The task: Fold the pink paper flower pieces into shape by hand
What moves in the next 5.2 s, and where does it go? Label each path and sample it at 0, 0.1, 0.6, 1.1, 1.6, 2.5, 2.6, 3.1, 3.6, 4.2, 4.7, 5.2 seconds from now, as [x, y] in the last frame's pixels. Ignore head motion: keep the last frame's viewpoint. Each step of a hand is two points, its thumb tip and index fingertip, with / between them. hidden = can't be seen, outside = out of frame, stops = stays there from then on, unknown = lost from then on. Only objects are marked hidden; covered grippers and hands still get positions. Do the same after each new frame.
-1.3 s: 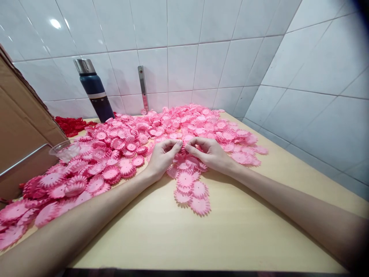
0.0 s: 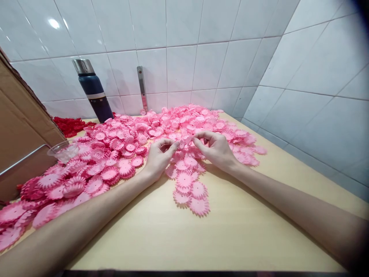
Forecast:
right hand: [194, 140]/[193, 142] [193, 141]/[194, 137] [191, 141]/[197, 140] [195, 139]/[199, 141] [196, 144]/[194, 145] [182, 150]/[186, 151] [182, 150]/[186, 150] [182, 150]/[186, 150] [185, 146]/[184, 148] [187, 149]/[185, 150] stops

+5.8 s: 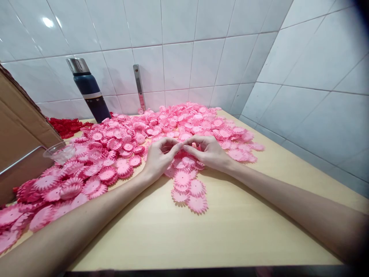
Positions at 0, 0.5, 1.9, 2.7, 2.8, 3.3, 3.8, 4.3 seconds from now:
left hand: [184, 146]/[181, 147] [176, 140]/[176, 143] [174, 141]/[172, 143] [181, 145]/[171, 140] [180, 145]/[173, 139] [180, 144]/[174, 137] [181, 144]/[176, 150] [181, 143]/[175, 144]
right hand: [183, 147]/[180, 149] [190, 139]/[186, 140] [188, 143]/[192, 145] [188, 140]/[189, 139] [189, 140]/[190, 138] [186, 141]/[188, 140] [189, 138]/[191, 137] [178, 153]/[182, 150]

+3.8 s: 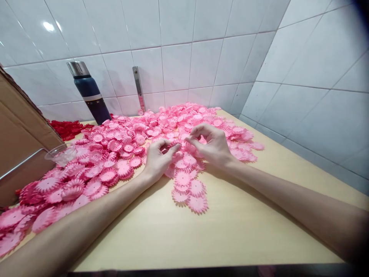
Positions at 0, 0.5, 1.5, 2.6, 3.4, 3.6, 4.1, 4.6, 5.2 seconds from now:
pink paper flower piece: hidden [178, 148] [182, 143] [180, 144] [181, 145] [181, 144] [183, 141] [183, 146] [182, 140]
left hand: [180, 145]/[175, 150] [180, 144]/[174, 145] [183, 148]/[177, 142] [183, 147]/[177, 142] [184, 148]/[178, 144] [183, 147]/[178, 143] [176, 143]/[170, 141] [183, 148]/[175, 145] [182, 147]/[176, 141]
right hand: [188, 139]/[190, 138] [177, 153]/[181, 151] [182, 147]/[180, 147] [180, 150]/[181, 151] [181, 150]/[182, 151] [183, 150]/[182, 149] [194, 139]/[193, 142] [186, 148]/[186, 147] [184, 144]/[185, 137]

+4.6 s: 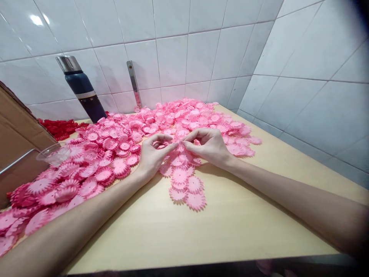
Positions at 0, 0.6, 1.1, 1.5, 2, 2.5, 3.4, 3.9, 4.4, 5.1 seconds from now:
left hand: [180, 144]/[173, 142] [180, 143]/[174, 138] [179, 142]/[173, 137] [179, 141]/[172, 137] [177, 140]/[171, 137] [181, 141]/[180, 137] [179, 139]/[179, 137] [181, 142]/[178, 138] [182, 144]/[177, 138] [173, 141]/[170, 138]
right hand: [184, 144]/[184, 144] [182, 140]/[183, 133] [184, 136]/[184, 136] [182, 137]/[180, 137] [179, 143]/[182, 142] [179, 145]/[181, 144] [177, 148]/[180, 148] [177, 148]/[176, 148] [181, 147]/[180, 148] [188, 140]/[186, 140]

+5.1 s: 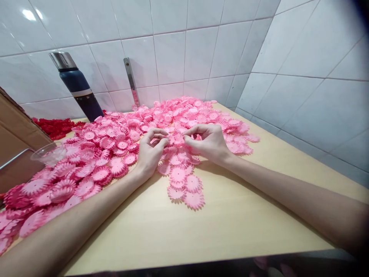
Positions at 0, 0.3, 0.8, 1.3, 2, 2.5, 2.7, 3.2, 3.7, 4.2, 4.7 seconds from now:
pink paper flower piece: hidden hidden hidden hidden hidden [175, 143] [177, 139] [176, 139] [177, 139] [179, 135] [181, 141]
left hand: [171, 140]/[168, 137] [179, 142]/[174, 141] [178, 140]/[170, 132] [177, 141]/[171, 139] [177, 141]/[170, 135] [177, 140]/[169, 135] [177, 138]/[177, 136] [178, 138]/[177, 134] [178, 140]/[176, 136] [173, 137]/[166, 133] [181, 144]/[179, 143]
right hand: [185, 139]/[184, 139] [181, 141]/[180, 139] [179, 139]/[179, 139] [179, 139]/[181, 134] [186, 130]/[189, 127] [174, 147]/[179, 145] [175, 144]/[181, 144] [176, 144]/[179, 145] [177, 144]/[175, 144] [186, 136]/[187, 138] [185, 142]/[183, 141]

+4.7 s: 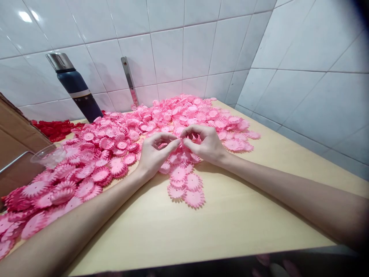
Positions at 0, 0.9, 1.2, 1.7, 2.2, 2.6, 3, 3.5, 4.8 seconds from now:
left hand: [180, 142]/[179, 142] [177, 140]/[170, 140] [174, 139]/[169, 140] [178, 138]/[177, 135] [178, 140]/[175, 136] [178, 139]/[175, 136] [178, 141]/[171, 138] [176, 139]/[165, 139] [172, 141]/[171, 136]
right hand: [185, 140]/[182, 140] [181, 134]/[183, 132] [189, 126]/[192, 123] [175, 145]/[178, 144] [176, 144]/[173, 143] [176, 143]/[172, 143] [178, 139]/[175, 141] [183, 136]/[180, 138] [188, 130]/[188, 125]

